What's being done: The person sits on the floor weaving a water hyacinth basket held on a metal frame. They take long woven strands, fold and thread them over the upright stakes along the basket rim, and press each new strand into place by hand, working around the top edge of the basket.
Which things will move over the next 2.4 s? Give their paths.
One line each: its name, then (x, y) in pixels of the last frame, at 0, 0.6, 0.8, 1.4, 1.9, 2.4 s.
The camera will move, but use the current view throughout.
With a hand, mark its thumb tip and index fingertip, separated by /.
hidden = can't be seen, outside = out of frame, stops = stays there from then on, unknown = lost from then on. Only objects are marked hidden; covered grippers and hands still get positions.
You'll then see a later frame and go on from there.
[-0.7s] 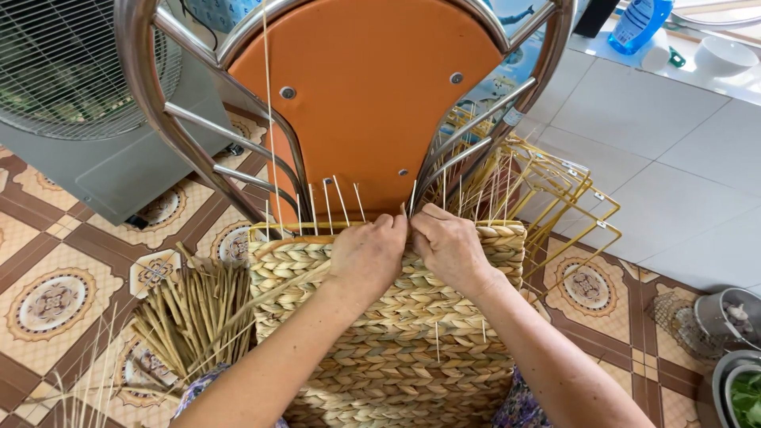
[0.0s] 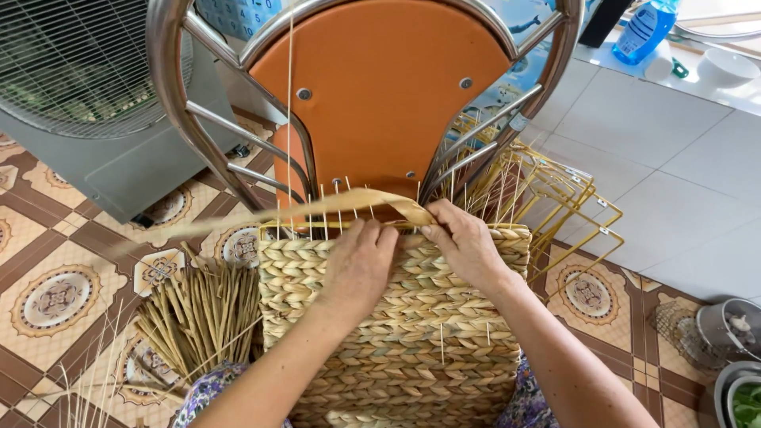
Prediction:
long dried water hyacinth strand: (303, 210) (355, 311) (374, 333) (276, 302) (257, 309) (279, 288)
short dried water hyacinth strand: hidden (389, 313) (394, 333) (396, 296) (413, 240) hidden
left hand: (382, 257)/(392, 240) (418, 240)/(419, 239) (413, 262)/(421, 259) (388, 244)/(374, 243) (388, 246)/(386, 240) (393, 245)/(387, 243)
right hand: (423, 227)/(428, 220) (434, 220)/(429, 210) (425, 220)/(419, 214) (416, 229)/(420, 224) (426, 221)/(420, 212) (408, 225)/(409, 223)

